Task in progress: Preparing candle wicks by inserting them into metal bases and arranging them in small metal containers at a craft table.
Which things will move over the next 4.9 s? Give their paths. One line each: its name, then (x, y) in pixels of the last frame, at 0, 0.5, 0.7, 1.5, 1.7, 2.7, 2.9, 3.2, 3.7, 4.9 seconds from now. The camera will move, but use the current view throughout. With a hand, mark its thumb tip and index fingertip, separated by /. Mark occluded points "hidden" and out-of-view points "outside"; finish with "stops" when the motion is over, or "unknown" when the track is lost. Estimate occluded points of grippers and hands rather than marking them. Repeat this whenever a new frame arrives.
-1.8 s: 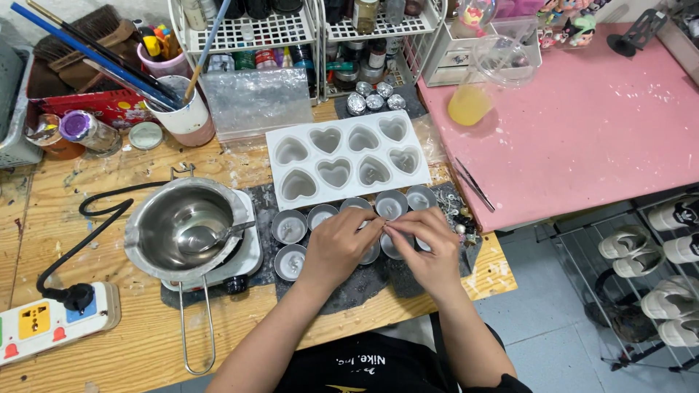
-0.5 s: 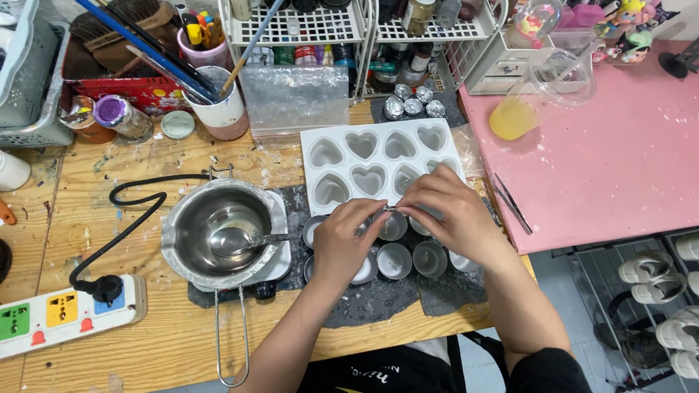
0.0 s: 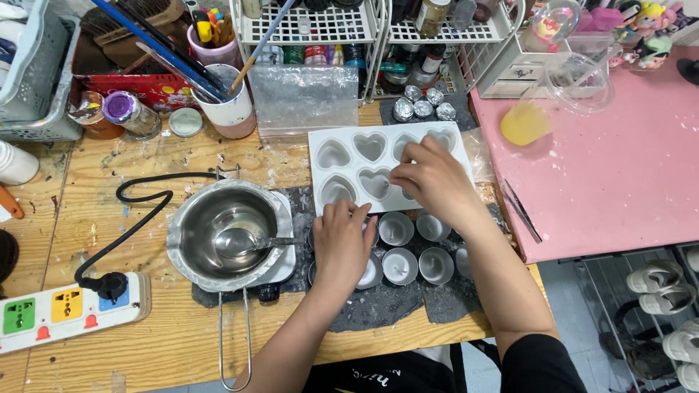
short candle wick with metal base: (389, 182) (380, 202) (379, 202) (374, 182) (373, 184) (373, 184) (374, 183) stops
left hand: (374, 222)/(368, 206) (379, 216)/(372, 202) (378, 215)/(371, 202) (377, 224)/(370, 216) (376, 224)/(368, 215) (375, 225)/(367, 216) (376, 225)/(367, 216) (376, 225)/(368, 216) (386, 230)/(381, 213) (508, 276)/(508, 259)
right hand: (394, 186)/(395, 176) (391, 205)/(387, 195) (391, 205)/(387, 196) (380, 188)/(380, 183) (380, 188)/(380, 183) (380, 186)/(377, 181) (380, 186)/(377, 181) (397, 179)/(398, 168) (531, 223)/(532, 209) (506, 277)/(514, 270)

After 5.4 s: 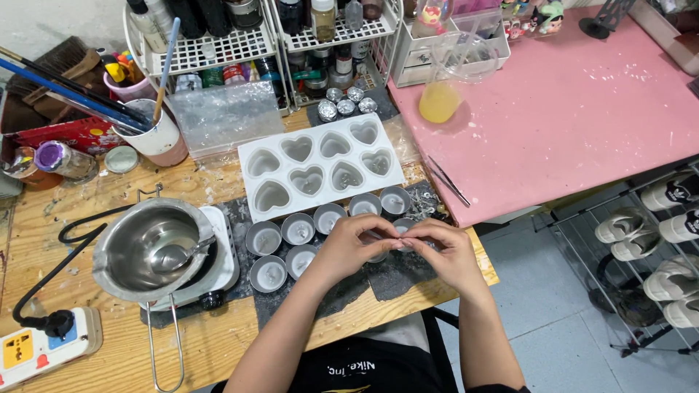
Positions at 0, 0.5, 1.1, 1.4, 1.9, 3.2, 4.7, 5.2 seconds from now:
short candle wick with metal base: (399, 240) (397, 232) (387, 217) (387, 217) (393, 136) (365, 133) stops
left hand: (398, 247)/(395, 237) (391, 236)/(388, 228) (383, 225)/(380, 215) (383, 225)/(380, 215) (358, 215)/(350, 200) (358, 219)/(345, 200) (379, 224)/(377, 208) (381, 225)/(378, 209)
right hand: (409, 244)/(407, 236) (408, 237)/(407, 229) (403, 223)/(401, 211) (402, 221)/(400, 211) (396, 144)/(398, 137) (370, 132)/(373, 131) (432, 204)/(424, 192) (430, 198)/(427, 190)

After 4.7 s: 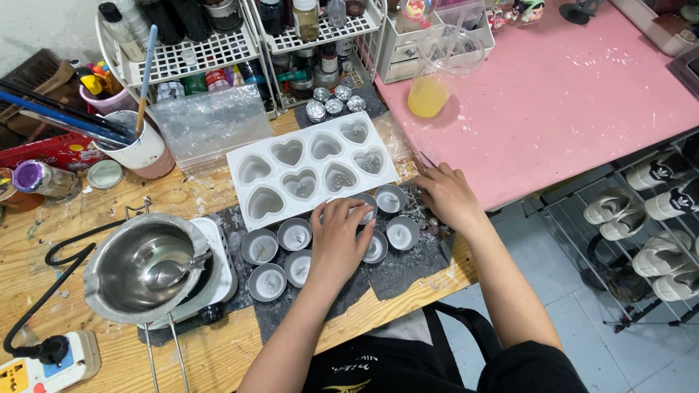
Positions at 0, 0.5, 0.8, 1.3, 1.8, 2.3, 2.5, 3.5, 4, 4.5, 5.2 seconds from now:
short candle wick with metal base: hidden (419, 190) (410, 201) (398, 222) (395, 228) (385, 227) (379, 224) (350, 208) stops
left hand: (373, 225)/(369, 209) (374, 226)/(370, 210) (395, 232)/(383, 206) (393, 235)/(392, 224) (393, 240)/(391, 228) (384, 234)/(381, 225) (381, 232)/(373, 228) (350, 210)/(340, 208) (354, 212)/(342, 214) (355, 212)/(345, 209) (349, 215)/(337, 213)
right hand: (424, 200)/(416, 188) (422, 194)/(419, 186) (414, 208)/(412, 197) (407, 228)/(402, 213) (402, 235)/(398, 227) (387, 239)/(383, 222) (384, 239)/(381, 222) (353, 217)/(352, 210) (353, 219)/(353, 212) (351, 212)/(358, 208) (345, 221)/(353, 212)

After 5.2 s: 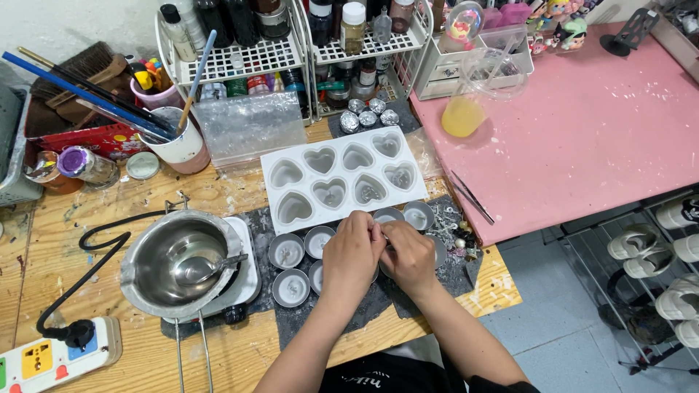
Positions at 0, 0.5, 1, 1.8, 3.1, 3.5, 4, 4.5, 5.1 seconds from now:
short candle wick with metal base: (382, 226) (380, 229) (395, 222) (383, 235) hidden hidden (409, 237) (407, 236) (395, 217)
left hand: (380, 229)/(368, 226) (383, 231)/(371, 229) (398, 237)/(384, 225) (387, 244)/(374, 241) (392, 240)/(386, 236) (396, 239)/(389, 237) (407, 242)/(400, 242) (403, 245)/(397, 241) (390, 232)/(388, 215)
right hand: (375, 235)/(384, 228) (376, 237)/(386, 230) (398, 227)/(397, 225) (385, 244)/(386, 239) (438, 220)/(440, 214) (451, 210)/(455, 206) (416, 241)/(417, 234) (419, 239)/(418, 231) (411, 220)/(409, 212)

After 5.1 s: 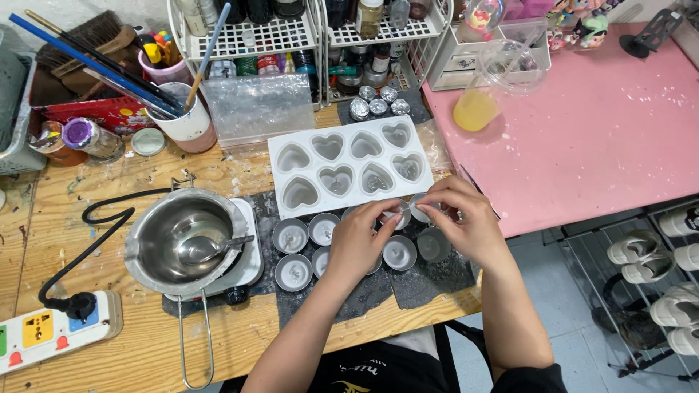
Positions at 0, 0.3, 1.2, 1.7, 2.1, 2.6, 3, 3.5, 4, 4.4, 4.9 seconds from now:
short candle wick with metal base: (407, 205) (405, 190) (364, 143) (363, 144) (361, 144) (361, 144) (371, 147) stops
short candle wick with metal base: hidden hidden hidden hidden hidden hidden hidden hidden (456, 217) (446, 231) (435, 249)
left hand: (401, 220)/(400, 203) (390, 213)/(382, 195) (376, 216)/(363, 204) (377, 217)/(361, 205) (377, 218)/(361, 206) (378, 219)/(361, 205) (380, 218)/(367, 202) (420, 240)/(420, 218) (429, 250)/(431, 231) (443, 252)/(438, 230) (435, 243)/(423, 246)
right hand: (423, 209)/(422, 201) (416, 191)/(416, 182) (366, 144)/(368, 140) (365, 144)/(366, 140) (364, 143)/(364, 140) (364, 143)/(363, 139) (423, 133)/(423, 124) (459, 228)/(455, 211) (457, 223)/(460, 211) (456, 240)/(454, 233) (443, 249)/(441, 240)

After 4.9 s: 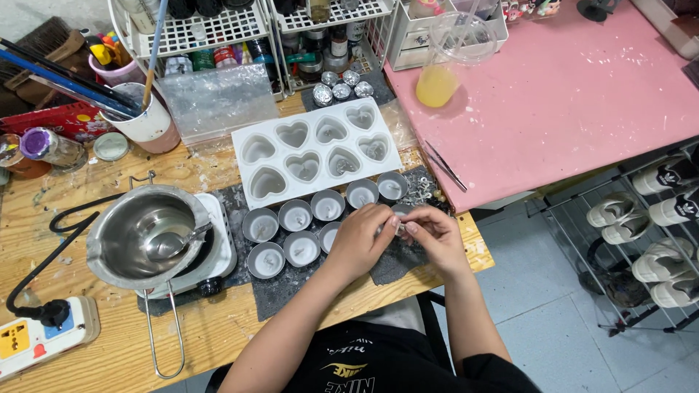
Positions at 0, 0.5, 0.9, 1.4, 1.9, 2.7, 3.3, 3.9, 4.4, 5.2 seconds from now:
short candle wick with metal base: (400, 227) (402, 221) (400, 224) (397, 226) (432, 221) (404, 219) (404, 226) (404, 217) (398, 221) (354, 215)
left hand: (396, 221)/(387, 225) (405, 226)/(396, 226) (406, 234)/(396, 220) (397, 231)/(387, 231) (359, 202)/(363, 218) (394, 220)/(360, 224) (392, 219)/(359, 220) (394, 220)/(369, 220) (399, 228)/(382, 220) (349, 224)/(318, 225)
right hand: (410, 227)/(407, 219) (409, 227)/(411, 224) (405, 234)/(407, 227) (398, 238)/(409, 235) (436, 217)/(444, 220) (402, 230)/(407, 220) (410, 231)/(404, 223) (410, 222)/(409, 210) (404, 225)/(406, 218) (365, 224)/(362, 214)

